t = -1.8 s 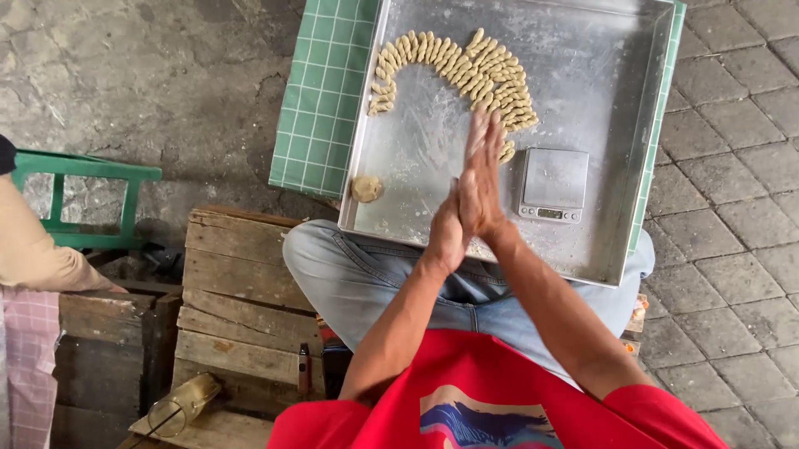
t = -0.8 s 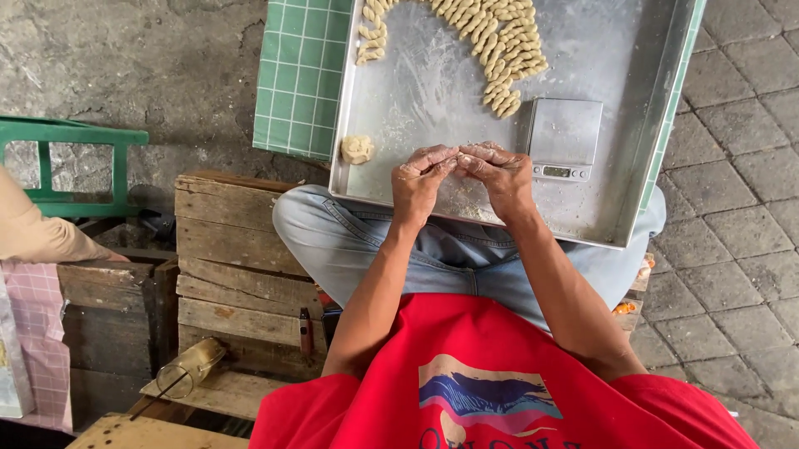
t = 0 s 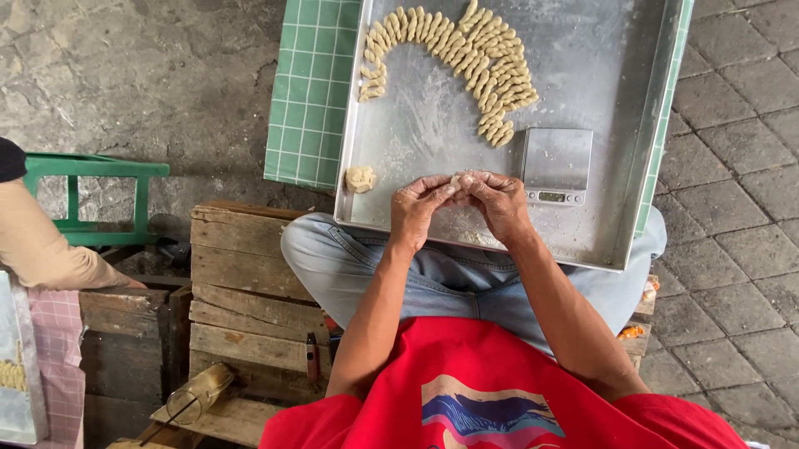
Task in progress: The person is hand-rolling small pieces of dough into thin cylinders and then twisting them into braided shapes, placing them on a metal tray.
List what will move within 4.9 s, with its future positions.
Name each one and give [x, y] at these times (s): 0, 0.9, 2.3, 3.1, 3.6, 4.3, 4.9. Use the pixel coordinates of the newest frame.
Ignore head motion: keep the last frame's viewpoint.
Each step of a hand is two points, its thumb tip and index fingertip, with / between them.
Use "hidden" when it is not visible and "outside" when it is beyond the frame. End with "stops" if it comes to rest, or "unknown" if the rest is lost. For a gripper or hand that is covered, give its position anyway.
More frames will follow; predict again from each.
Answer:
small dough piece for a braid: [458, 182] [452, 191] [458, 190] hidden hidden [436, 192] hidden
left hand: [459, 185]/[455, 176] [445, 191]/[449, 189] [455, 187]/[457, 184] [457, 196]/[467, 189] [458, 179]/[448, 152] [380, 165]/[415, 118] [348, 116]/[307, 100]
right hand: [463, 178]/[460, 179] [452, 199]/[455, 185] [454, 193]/[461, 186] [461, 191]/[460, 140] [451, 190]/[466, 123] [464, 175]/[440, 149] [431, 190]/[441, 150]

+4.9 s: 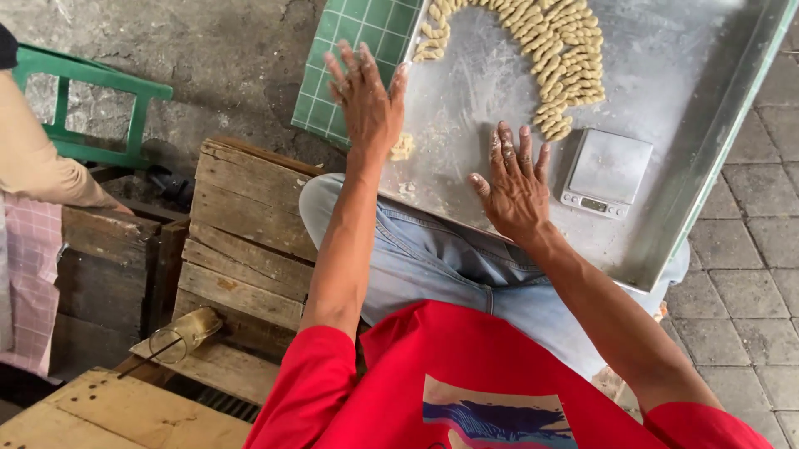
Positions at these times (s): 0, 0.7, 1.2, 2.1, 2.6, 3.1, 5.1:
left hand: [402, 71]/[358, 44] [406, 67]/[389, 42] [403, 70]/[382, 45] [405, 69]/[399, 43] [407, 70]/[391, 44] [406, 66]/[388, 48] [545, 66]/[509, 3]
right hand: [475, 173]/[493, 131] [442, 62]/[474, 18] [456, 146]/[479, 94] [471, 76]/[489, 35] [432, 92]/[457, 38] [429, 114]/[453, 58] [698, 148]/[690, 181]

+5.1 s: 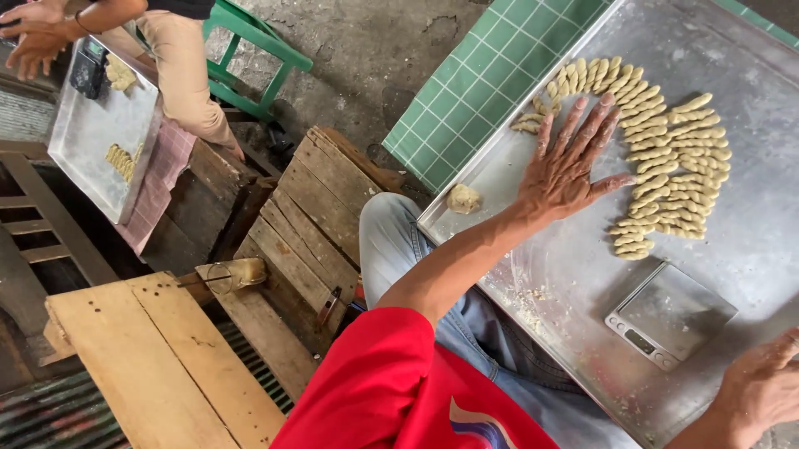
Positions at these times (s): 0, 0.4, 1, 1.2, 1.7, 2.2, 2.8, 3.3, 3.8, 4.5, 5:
small dough piece for a braid: hidden hidden [561, 222] [561, 222] [564, 220] [564, 219] [560, 224] [552, 231] hidden hidden [534, 246]
left hand: [629, 187]/[618, 113] [598, 260]/[581, 187] [599, 171]/[617, 138] [549, 195]/[561, 178] [533, 221]/[532, 217] [535, 217]/[538, 217] [525, 231]/[530, 224] [541, 229]/[555, 218] [610, 241]/[621, 186] [598, 263]/[600, 195] [523, 247]/[527, 230]

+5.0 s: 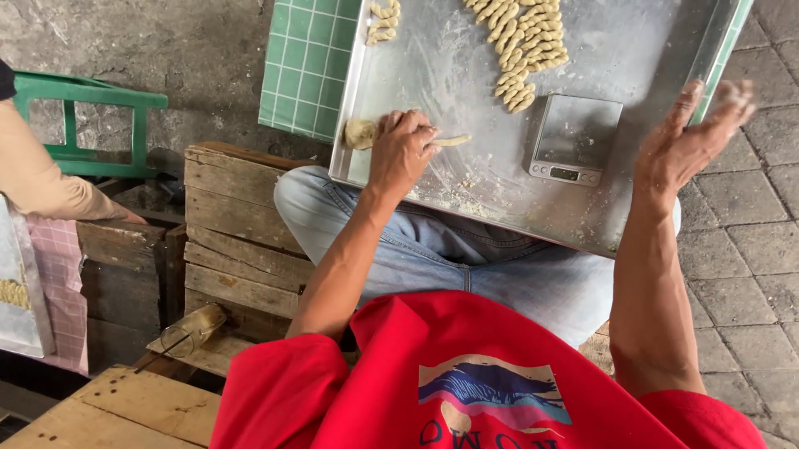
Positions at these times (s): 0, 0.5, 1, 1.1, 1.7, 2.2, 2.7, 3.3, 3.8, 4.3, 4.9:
small dough piece for a braid: [446, 141] [449, 144] [444, 152] [440, 149] [450, 141] [439, 145] [439, 148] [436, 143] [434, 147] [434, 151] [428, 150]
left hand: [437, 149]/[432, 131] [445, 153]/[445, 141] [443, 157]/[444, 143] [442, 156]/[439, 137] [450, 148]/[438, 135] [441, 154]/[438, 141] [442, 154]/[441, 136] [439, 144]/[437, 136] [434, 143]/[434, 132] [436, 143]/[434, 139] [429, 140]/[425, 128]
right hand: [696, 88]/[720, 89] [460, 136]/[462, 140] [454, 151]/[460, 147] [450, 153]/[455, 148] [450, 152]/[454, 142] [451, 147]/[451, 147] [450, 148]/[449, 151] [443, 149]/[446, 142] [443, 150]/[443, 142] [441, 155]/[443, 142] [438, 157]/[442, 142]

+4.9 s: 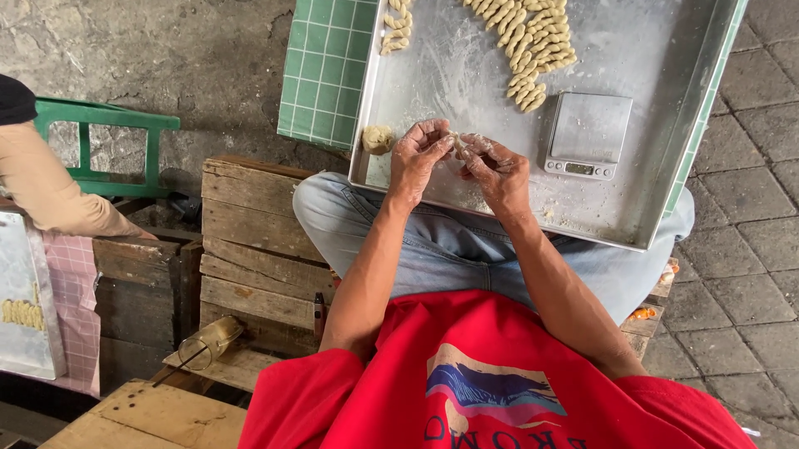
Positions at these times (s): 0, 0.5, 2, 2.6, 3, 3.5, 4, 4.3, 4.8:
small dough piece for a braid: [457, 143] [459, 146] [405, 54] [397, 52] stops
round lump of dough: [377, 138] [377, 138] [377, 138] [389, 143] [468, 154] [466, 164] [474, 167] [481, 164] hidden
left hand: [454, 137]/[449, 127] [457, 141]/[453, 133] [404, 61]/[400, 47] [394, 153]/[385, 137] [477, 159]/[465, 141] [464, 130]/[468, 175] [464, 131]/[467, 155] [474, 127]/[478, 147] [502, 129]/[470, 89]
right hand: [464, 152]/[467, 138] [460, 152]/[462, 142] [502, 175]/[500, 167] [494, 179]/[495, 172] [480, 164]/[489, 140] [463, 173]/[476, 130] [474, 163]/[479, 166] [488, 138]/[484, 144] [501, 125]/[482, 155]

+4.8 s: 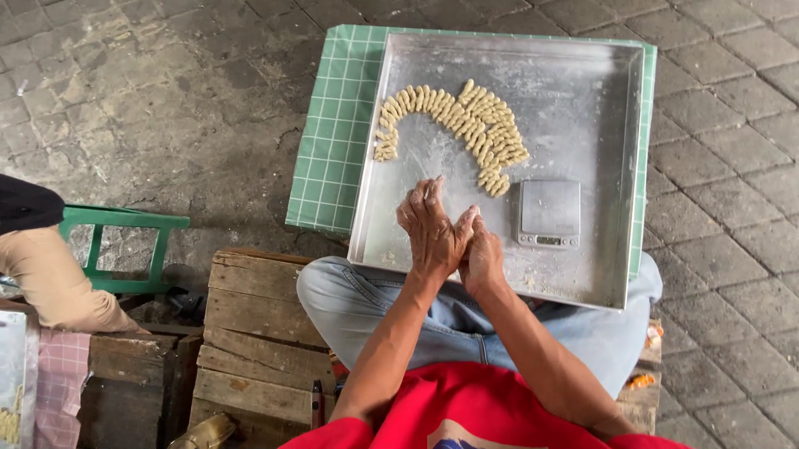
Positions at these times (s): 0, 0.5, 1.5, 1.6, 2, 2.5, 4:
small pinch of dough: hidden hidden [478, 207] [494, 198] [537, 205] [473, 233] hidden
left hand: [473, 213]/[444, 185] [439, 205]/[450, 207] [399, 245]/[391, 231] [400, 247]/[388, 230] [441, 232]/[436, 220] [435, 241]/[434, 228] [470, 243]/[471, 230]
right hand: [473, 211]/[461, 236] [454, 229]/[452, 207] [476, 210]/[477, 202] [492, 204]/[493, 193] [538, 208]/[542, 206] [473, 233]/[479, 227] [480, 256]/[480, 258]

